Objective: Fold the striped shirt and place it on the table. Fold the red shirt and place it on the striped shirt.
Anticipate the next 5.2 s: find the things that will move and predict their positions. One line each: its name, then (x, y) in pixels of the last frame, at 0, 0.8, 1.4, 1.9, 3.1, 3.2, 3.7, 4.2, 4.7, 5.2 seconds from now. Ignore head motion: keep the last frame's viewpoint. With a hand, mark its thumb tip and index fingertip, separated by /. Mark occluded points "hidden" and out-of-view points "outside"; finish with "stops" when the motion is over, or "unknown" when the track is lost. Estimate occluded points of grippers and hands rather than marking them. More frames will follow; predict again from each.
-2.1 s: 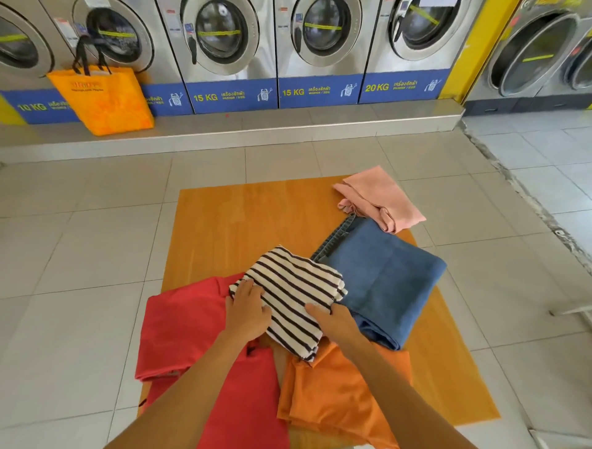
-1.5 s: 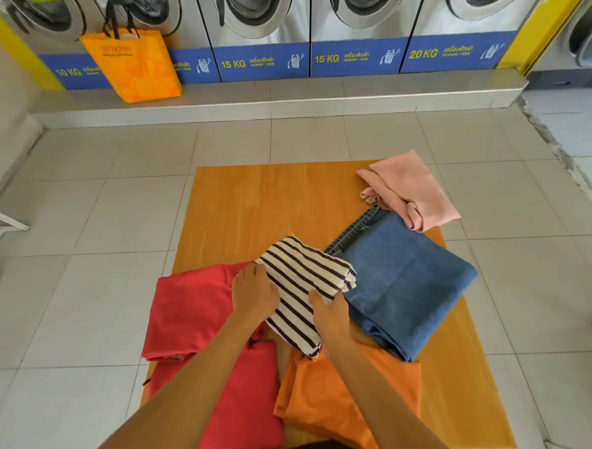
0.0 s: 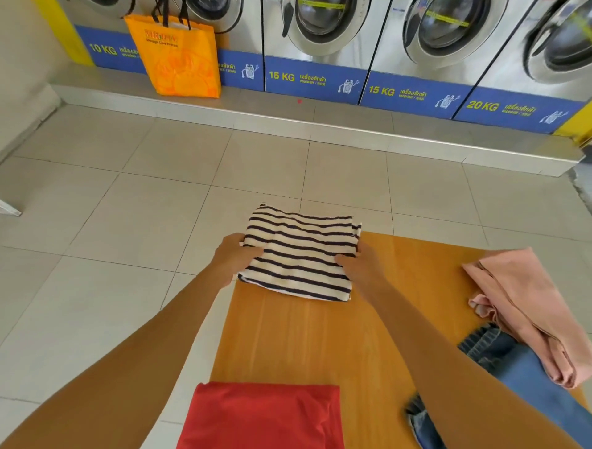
red shirt: (264, 421) (264, 421) outside (304, 339) (300, 253) (299, 251) (297, 255) (291, 303) (287, 342) (286, 344)
left hand: (266, 250)/(253, 240) (205, 398)/(199, 378) outside (261, 334)/(243, 305) (250, 241)/(255, 223) (249, 237)/(254, 218) (249, 245)/(255, 226) (231, 291)/(237, 266) (224, 337)/(231, 310) (209, 422)/(199, 384)
right hand: (335, 257)/(340, 242) (333, 374)/(335, 365) outside/(312, 438) (363, 349)/(400, 302) (337, 255)/(340, 238) (340, 252)/(342, 235) (335, 258)/(338, 241) (335, 305)/(335, 282) (328, 348)/(325, 324) (337, 428)/(339, 389)

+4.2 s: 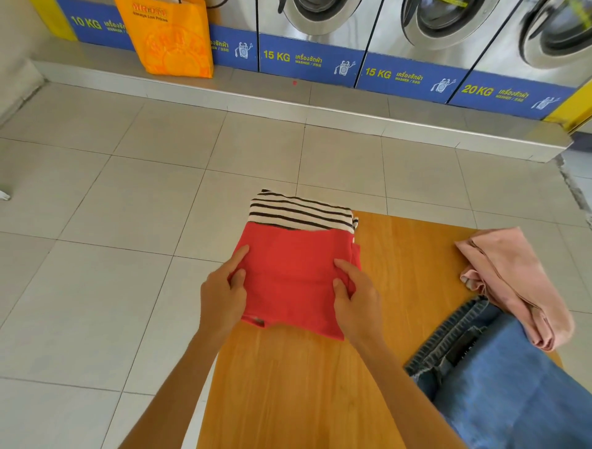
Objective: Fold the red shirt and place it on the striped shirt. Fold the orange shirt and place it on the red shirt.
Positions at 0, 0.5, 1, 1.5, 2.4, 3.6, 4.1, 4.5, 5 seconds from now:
red shirt: (296, 278) (291, 315) stops
red shirt with dark trim: outside outside outside outside (274, 410) (269, 431) stops
left hand: (238, 267)/(243, 243) (232, 311)/(237, 286) (223, 386)/(211, 353) outside (236, 443)/(217, 393) outside outside outside outside
right hand: (338, 279)/(338, 258) (330, 320)/(328, 298) (341, 389)/(343, 355) outside (324, 444)/(327, 400) outside outside outside outside

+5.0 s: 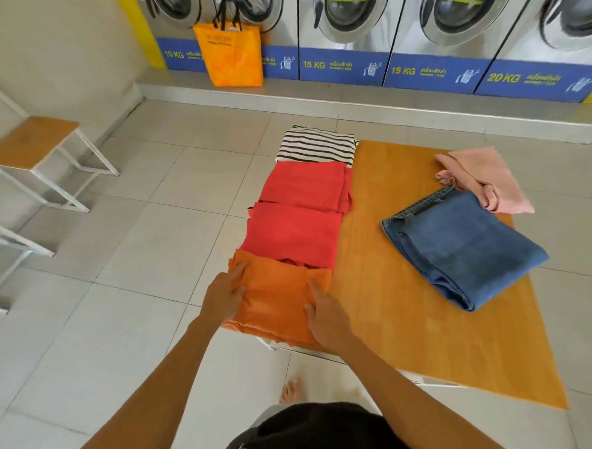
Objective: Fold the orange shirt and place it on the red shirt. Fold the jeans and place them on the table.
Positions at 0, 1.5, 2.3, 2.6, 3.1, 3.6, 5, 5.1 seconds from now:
orange shirt: (278, 298) (263, 295) stops
blue jeans: (465, 246) (465, 246) (453, 247) (445, 250) (422, 221) (402, 150) (399, 162) (399, 162)
left hand: (243, 284)/(241, 260) (428, 263)/(428, 261) (436, 255)/(425, 255) (417, 248)/(406, 243) (400, 200)/(382, 185) (380, 136)/(366, 120) (454, 178)/(461, 176) (460, 180)/(464, 180)
right hand: (308, 300)/(311, 277) (483, 260)/(475, 247) (484, 241)/(496, 217) (473, 247)/(485, 221) (448, 222)/(453, 199) (425, 153)/(428, 136) (508, 183)/(522, 192) (502, 180)/(521, 189)

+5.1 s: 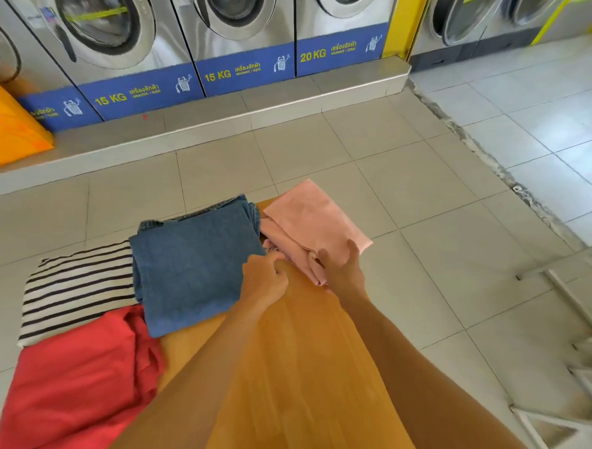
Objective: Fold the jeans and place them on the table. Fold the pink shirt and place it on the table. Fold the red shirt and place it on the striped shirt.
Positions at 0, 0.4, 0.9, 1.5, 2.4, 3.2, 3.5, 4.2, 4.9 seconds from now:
pink shirt: (314, 229) (327, 257) (363, 353) (308, 415) (226, 364) (228, 366) (224, 380) (235, 376) (235, 376)
left hand: (275, 271)/(285, 258) (280, 270)/(286, 259) (346, 329)/(310, 300) (290, 433)/(283, 425) (176, 413)/(140, 381) outside/(133, 429) outside outside outside/(6, 407)
right hand: (321, 248)/(346, 239) (334, 294)/(347, 268) (392, 404)/(390, 359) (346, 417)/(335, 395) (258, 380)/(253, 347) (271, 379)/(269, 352) (262, 403)/(248, 380) (110, 437)/(107, 403) (104, 389)/(135, 344)

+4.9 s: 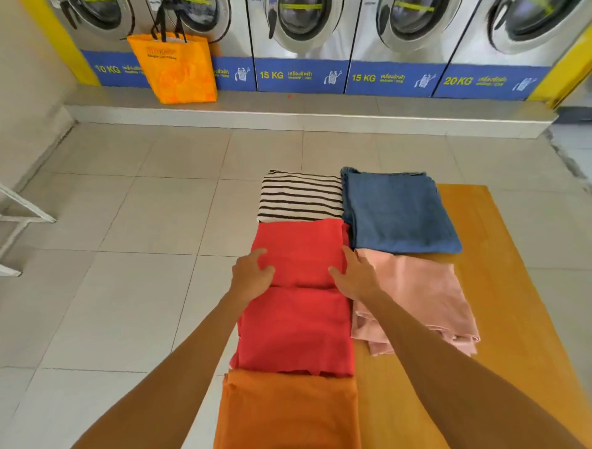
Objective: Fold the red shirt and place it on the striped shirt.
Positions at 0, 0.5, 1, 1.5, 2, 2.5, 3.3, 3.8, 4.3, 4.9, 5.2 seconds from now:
red shirt: (300, 254) (299, 255) (299, 257) (311, 208) (305, 196) (306, 191) (306, 211) stops
red shirt with dark trim: (296, 331) (296, 331) (296, 331) (296, 331) (296, 331) (296, 331) (294, 331) (297, 303) (300, 197) (302, 205) (302, 203)
left hand: (273, 270)/(267, 253) (265, 260)/(271, 244) (270, 260)/(277, 248) (278, 197)/(281, 189) (272, 195)/(273, 187) (267, 203)/(264, 191) (277, 325)/(252, 325) (274, 279)/(261, 279) (281, 167)/(270, 175) (283, 178)/(269, 183) (275, 192)/(259, 194)
right hand: (331, 268)/(346, 249) (315, 267)/(335, 243) (318, 257)/(331, 244) (339, 203)/(344, 188) (337, 199)/(336, 188) (344, 208)/(341, 193) (322, 331)/(341, 306) (333, 296)/(335, 273) (337, 176)/(335, 164) (335, 188)/(332, 178) (345, 201)/(343, 191)

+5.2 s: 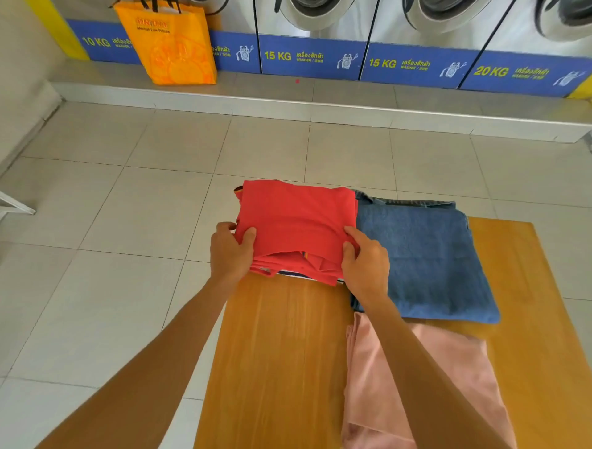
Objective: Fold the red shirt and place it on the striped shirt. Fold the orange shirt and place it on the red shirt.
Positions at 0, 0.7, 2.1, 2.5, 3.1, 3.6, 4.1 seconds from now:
red shirt with dark trim: (297, 222) (290, 262) stops
orange shirt: outside outside (289, 438) (292, 259) (291, 215) stops
left hand: (254, 226)/(236, 224) outside (253, 371)/(240, 344) (247, 205)/(239, 199) (250, 180)/(239, 186) (256, 172)/(241, 176) (240, 207)/(229, 199)
right hand: (347, 243)/(345, 227) outside/(319, 448) (352, 391)/(349, 370) (354, 236)/(352, 221) (341, 202)/(339, 192) (346, 203)/(348, 192) (357, 230)/(355, 215)

